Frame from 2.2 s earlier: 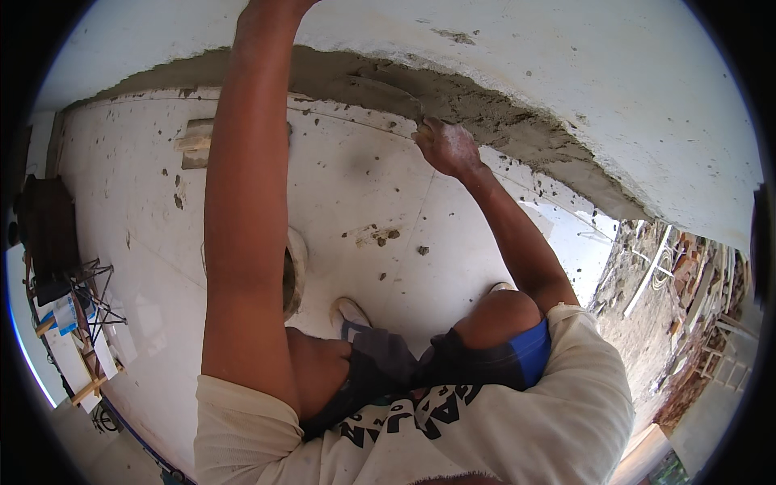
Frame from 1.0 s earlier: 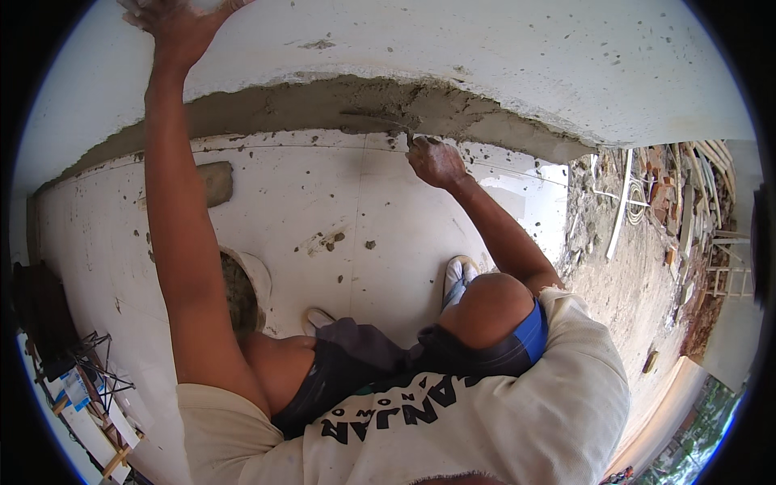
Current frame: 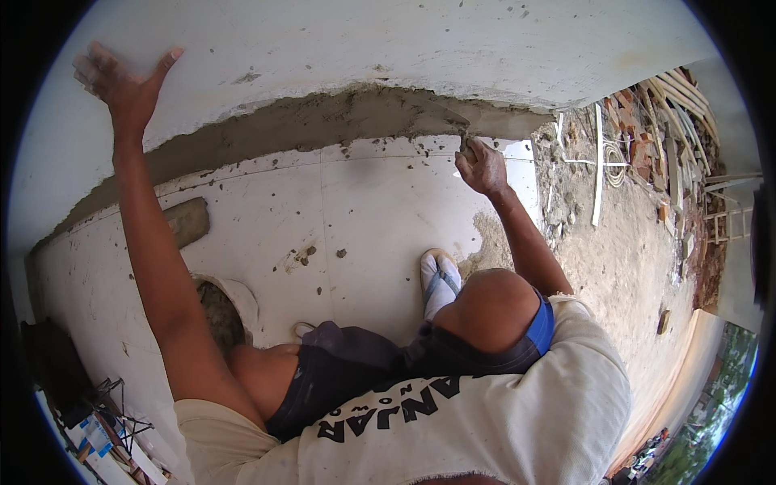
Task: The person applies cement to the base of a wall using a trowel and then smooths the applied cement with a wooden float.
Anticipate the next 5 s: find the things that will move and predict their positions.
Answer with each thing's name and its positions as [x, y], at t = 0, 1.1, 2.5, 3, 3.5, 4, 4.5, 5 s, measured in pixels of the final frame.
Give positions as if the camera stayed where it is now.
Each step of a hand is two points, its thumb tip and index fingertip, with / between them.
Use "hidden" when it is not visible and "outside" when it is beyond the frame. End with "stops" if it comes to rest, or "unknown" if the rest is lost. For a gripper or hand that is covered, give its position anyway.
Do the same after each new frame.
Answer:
pointed trowel with wooden handle: [458, 129] [233, 256] [435, 220] [477, 147] [464, 130] [478, 137] [447, 138] [473, 116]
white bucket of cement: [222, 314] [208, 322] [212, 318] stops
left hand: [182, 51]/[97, 43] [182, 332]/[191, 334] [177, 325]/[175, 330] [151, 251]/[139, 250] [175, 204]/[162, 195] [197, 203]/[187, 199] [209, 223]/[198, 217] [194, 222]/[185, 220]
right hand: [456, 157]/[465, 150] [284, 243]/[271, 224] [474, 210]/[479, 213] [503, 178]/[504, 164] [478, 150]/[483, 140] [483, 161]/[490, 151] [458, 158]/[465, 150] [479, 143]/[490, 133]

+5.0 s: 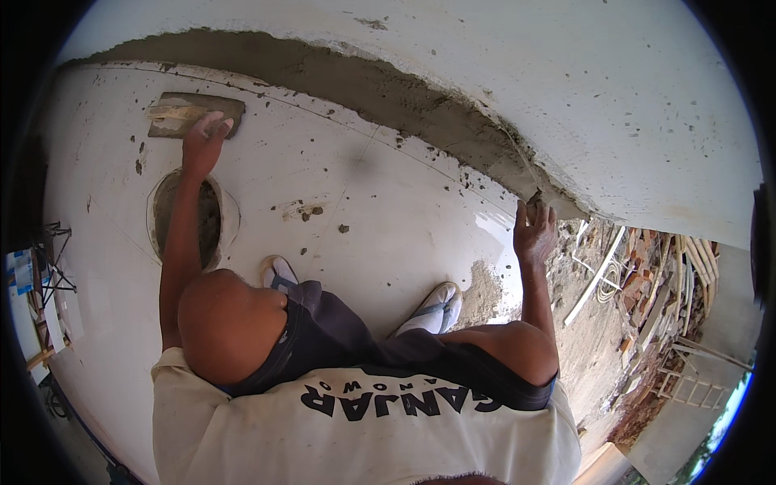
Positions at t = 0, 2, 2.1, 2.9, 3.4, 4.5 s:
pointed trowel with wooden handle: [531, 179] [204, 231] stops
wooden plastering float: [192, 115] [181, 78] [197, 74] [480, 117] [485, 160] [518, 156]
left hand: [228, 122]/[219, 116] [173, 93]/[171, 86] [183, 90]/[182, 84] [498, 134]/[495, 125] [494, 160]/[466, 151] [525, 156]/[505, 151]
right hand: [520, 204]/[534, 201] [402, 198]/[402, 180] [398, 201]/[398, 180] [488, 170]/[503, 139] [488, 198]/[504, 179] [522, 200]/[540, 183]

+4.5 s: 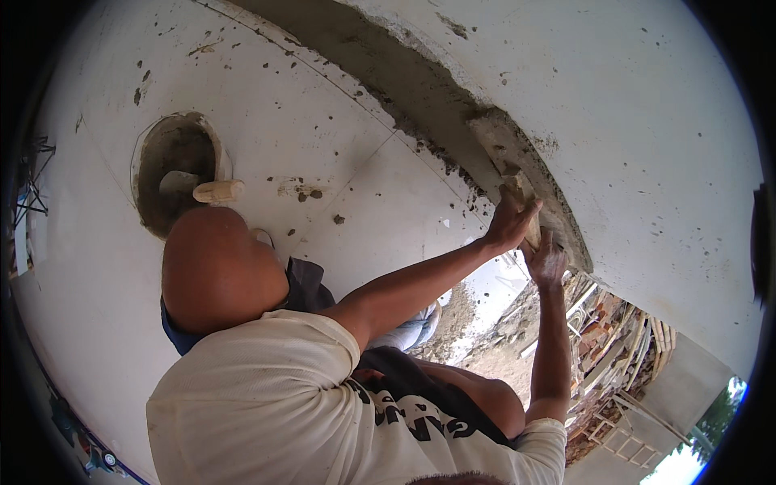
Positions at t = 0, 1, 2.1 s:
wooden plastering float: [529, 194] [469, 141] [432, 133]
left hand: [540, 202]/[520, 187] [474, 133]/[449, 121] [433, 118]/[419, 117]
right hand: [520, 237]/[542, 227] [471, 190]/[493, 169] [438, 179]/[453, 153]

